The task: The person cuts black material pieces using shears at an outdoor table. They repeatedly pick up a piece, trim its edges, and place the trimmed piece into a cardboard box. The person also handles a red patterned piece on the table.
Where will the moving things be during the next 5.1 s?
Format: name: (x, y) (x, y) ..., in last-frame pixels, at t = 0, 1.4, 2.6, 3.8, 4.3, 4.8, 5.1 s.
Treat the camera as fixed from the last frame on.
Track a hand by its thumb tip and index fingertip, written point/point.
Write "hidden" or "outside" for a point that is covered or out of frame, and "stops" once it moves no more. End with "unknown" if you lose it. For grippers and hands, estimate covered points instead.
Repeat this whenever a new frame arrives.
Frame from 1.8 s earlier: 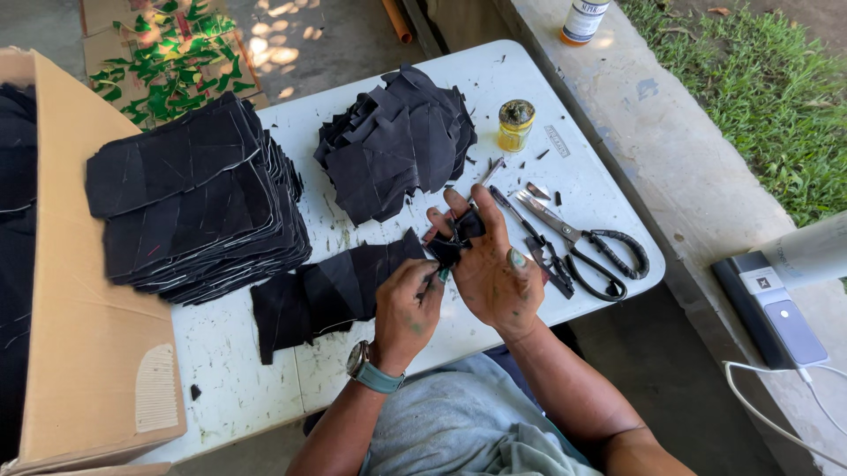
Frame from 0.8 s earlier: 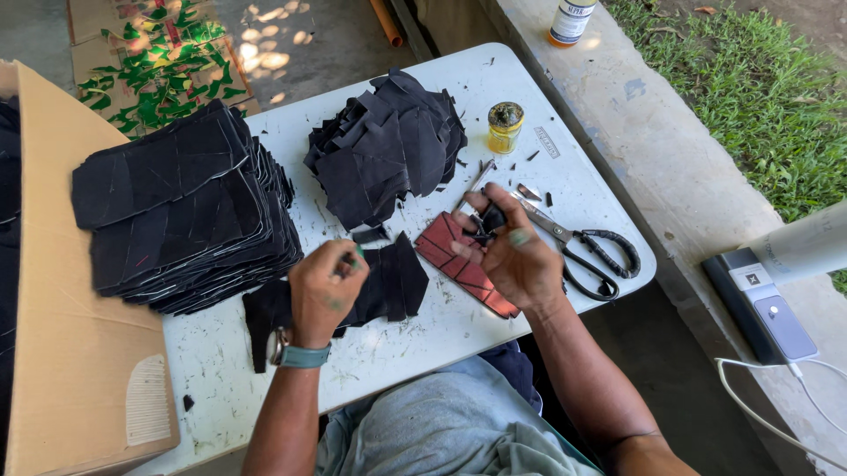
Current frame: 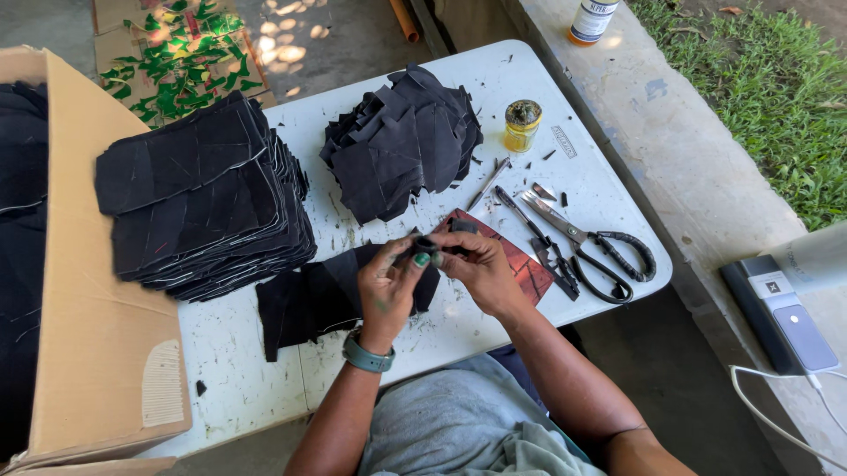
large black-handled shears: (577, 235) (577, 235) (577, 235) (600, 235) (628, 180) (652, 188) (661, 194)
small curled black scrap: (423, 247) (433, 245) (434, 257) hidden hidden (528, 231) (533, 218)
left hand: (421, 258)/(417, 234) (430, 266)/(418, 237) (438, 277)/(445, 257) (357, 334)/(354, 312) (414, 317)/(415, 301) (531, 237)/(531, 220) (549, 237)/(545, 228)
right hand: (438, 258)/(433, 240) (483, 253)/(462, 202) (505, 307)/(450, 262) (618, 264)/(630, 244) (587, 213)/(585, 224) (583, 226)/(585, 227) (584, 225)/(590, 227)

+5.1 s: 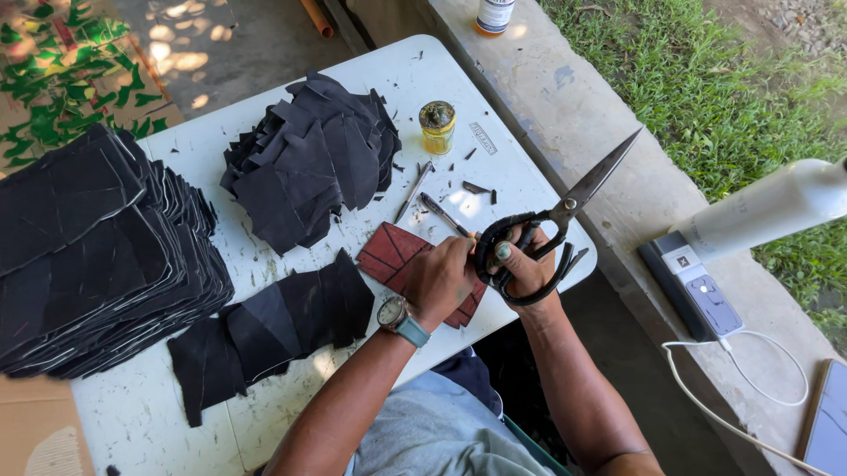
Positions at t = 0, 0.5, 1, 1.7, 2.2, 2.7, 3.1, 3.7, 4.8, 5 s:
large black-handled shears: (565, 212) (603, 205) (580, 210) (433, 267) (455, 267) (406, 247) (408, 245) (420, 243) (472, 230) (472, 233)
small curled black scrap: (461, 234) (467, 210) (476, 177) stops
black patchwork leather piece: (271, 332) (271, 332) (271, 332) (286, 323) (285, 341) (260, 326) (278, 319) (285, 289) (323, 333) (325, 334)
black patchwork leather piece: hidden hidden hidden hidden hidden (336, 364) (336, 364) (336, 364) (338, 331) (339, 331)
left hand: (474, 257)/(468, 249) (461, 204)/(460, 204) (441, 172)/(444, 160) (234, 371)/(194, 365) (208, 391)/(152, 386) (218, 374)/(148, 356) (234, 361)/(167, 333) (196, 355)/(208, 300) (295, 361)/(257, 350) (297, 362)/(257, 349)
right hand: (501, 246)/(509, 245) (547, 247)/(553, 241) (534, 249)/(538, 237) (405, 310)/(411, 298) (422, 316)/(432, 295) (370, 315)/(370, 285) (363, 307)/(369, 282) (370, 289)/(371, 270) (438, 262)/(437, 254) (433, 266)/(435, 255)

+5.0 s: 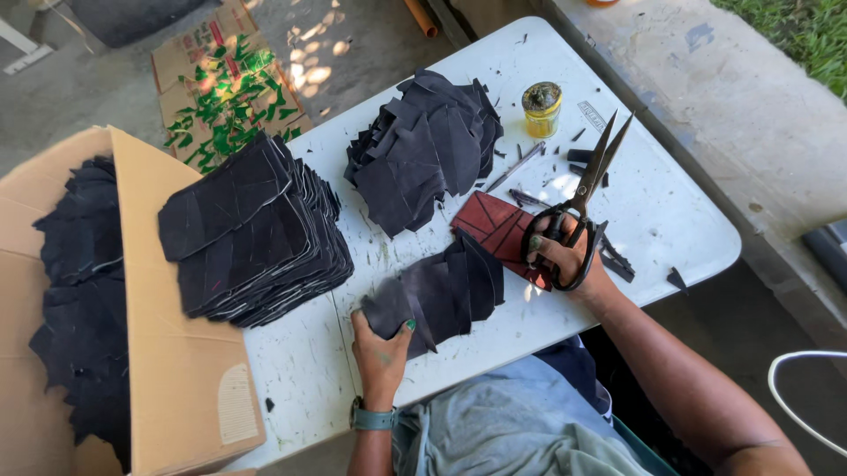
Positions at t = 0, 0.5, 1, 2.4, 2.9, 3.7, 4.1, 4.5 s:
large black-handled shears: (580, 202) (626, 182) (641, 182) (577, 172) (569, 163) (479, 235) (459, 244) (461, 242)
black patchwork leather piece: (431, 296) (334, 327) (346, 331) (514, 255) stops
black patchwork leather piece: (443, 297) (345, 328) (357, 335) (512, 266) (512, 266) hidden hidden hidden
large black patchwork leather piece: (416, 168) (416, 168) (416, 168) (426, 170) (427, 189) (326, 232) (326, 236) (337, 248)
red patterned template: (504, 235) (542, 218) (546, 217) (545, 190) stops
long jagged black offcut: (615, 259) (658, 212) (667, 210) (642, 199) stops
left hand: (406, 324)/(373, 309) (331, 346)/(274, 331) (375, 376)/(332, 319) (387, 179)/(343, 163) (362, 196)/(349, 191) (379, 231)/(361, 210) (387, 235)/(366, 214) (397, 249)/(386, 233)
right hand: (536, 240)/(538, 229) (581, 220)/(587, 210) (588, 215)/(596, 204) (525, 215)/(537, 196) (514, 207)/(520, 183) (469, 276)/(467, 269) (454, 284)/(457, 277) (452, 280)/(457, 280)

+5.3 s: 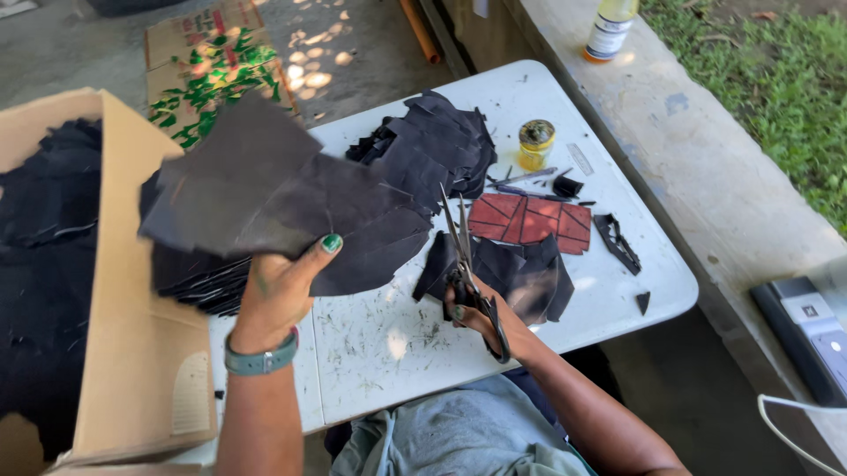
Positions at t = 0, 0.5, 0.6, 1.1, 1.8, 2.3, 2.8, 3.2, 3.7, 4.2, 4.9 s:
large black-handled shears: (463, 264) (451, 280) (452, 282) (457, 289) (446, 281) (446, 289) (443, 284) (445, 292) (447, 292) (446, 297) (458, 315)
large black patchwork leather piece: (291, 205) (320, 211) (320, 211) (344, 215) (336, 222) (332, 220) (319, 215) (320, 217) (324, 223) (332, 241) (363, 253)
left hand: (332, 240)/(329, 222) (349, 250)/(349, 244) (347, 251)/(348, 243) (347, 241)/(351, 215) (344, 246)/(344, 223) (337, 246)/(337, 227) (334, 243)/(329, 243) (330, 243)/(328, 238) (338, 252)/(335, 242) (344, 260)/(342, 251) (367, 271)/(367, 258)
right hand: (451, 308)/(450, 300) (451, 323)/(456, 312) (453, 323)/(458, 320) (458, 327)/(467, 328) (446, 329)/(450, 320) (445, 337)/(446, 324) (444, 334)/(447, 318) (449, 335)/(456, 331) (450, 334)/(458, 337) (442, 331)/(449, 334) (447, 334)/(447, 337)

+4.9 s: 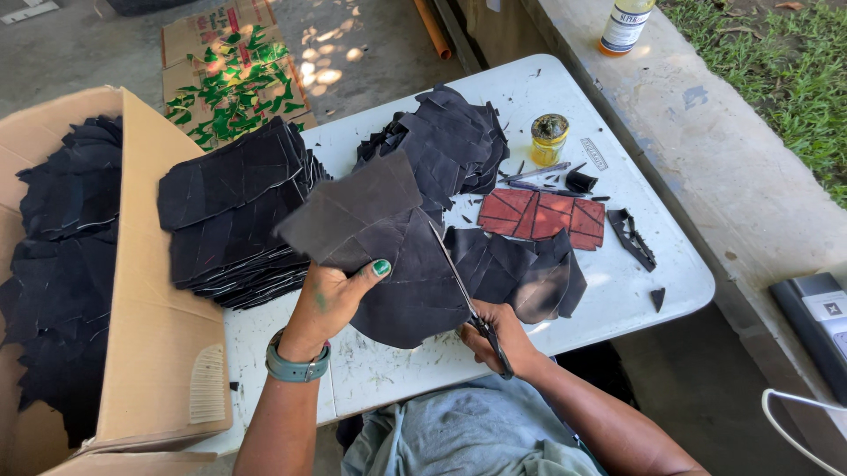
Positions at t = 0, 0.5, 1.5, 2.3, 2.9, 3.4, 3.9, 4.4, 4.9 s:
large black-handled shears: (472, 311) (473, 309) (458, 293) (550, 224) (594, 213) (555, 215) (458, 272) (455, 266) (457, 260)
large black patchwork leather piece: (380, 249) (398, 265) (400, 289) (468, 257) (507, 207) (438, 231) (364, 214) (371, 219) (366, 243)
left hand: (384, 266)/(384, 254) (401, 287)/(401, 263) (399, 284)/(401, 260) (432, 389)/(399, 287) (493, 336)/(480, 297) (483, 315)/(475, 267) (399, 235)/(389, 203) (406, 244)/(398, 214) (411, 258)/(414, 246)
right hand: (462, 329)/(462, 332) (461, 331)/(446, 323) (454, 322)/(452, 319) (497, 277)/(484, 252) (532, 254)/(524, 260) (484, 250)/(479, 235) (448, 316)/(448, 297) (442, 305)/(443, 301) (445, 299)/(445, 290)

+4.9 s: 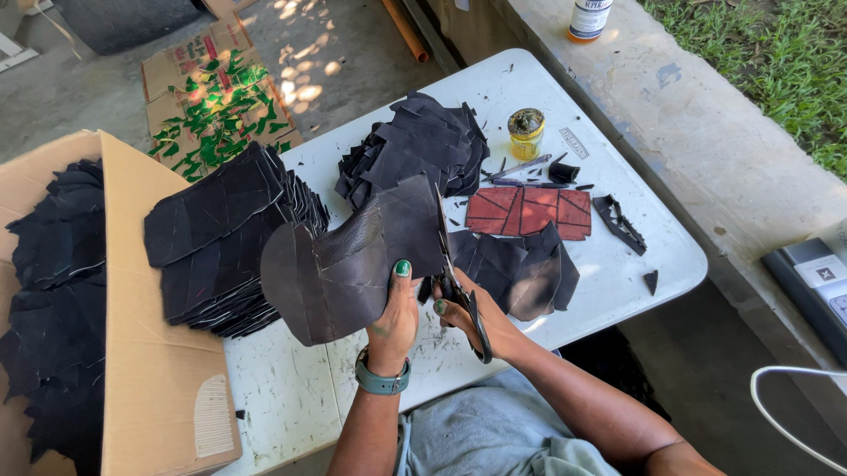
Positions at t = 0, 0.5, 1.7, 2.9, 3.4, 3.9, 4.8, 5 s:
large black-handled shears: (447, 264) (455, 261) (454, 278) (458, 302) (458, 283) (470, 296) (466, 288) (468, 289)
large black patchwork leather piece: (355, 258) (366, 278) (322, 210) (368, 245) (397, 267) (412, 277) (424, 308) (425, 312)
left hand: (401, 269)/(404, 255) (414, 288)/(408, 268) (357, 255)/(357, 232) (378, 265)/(377, 246) (395, 276)/(390, 255) (413, 283)/(407, 261) (401, 283)/(401, 265) (404, 288)/(404, 272)
right hand: (439, 305)/(439, 296) (444, 303)/(435, 281) (469, 324)/(476, 328) (454, 333)/(461, 334) (453, 317)/(452, 304) (466, 311)/(457, 313) (461, 313)/(448, 300) (461, 310)/(457, 308)

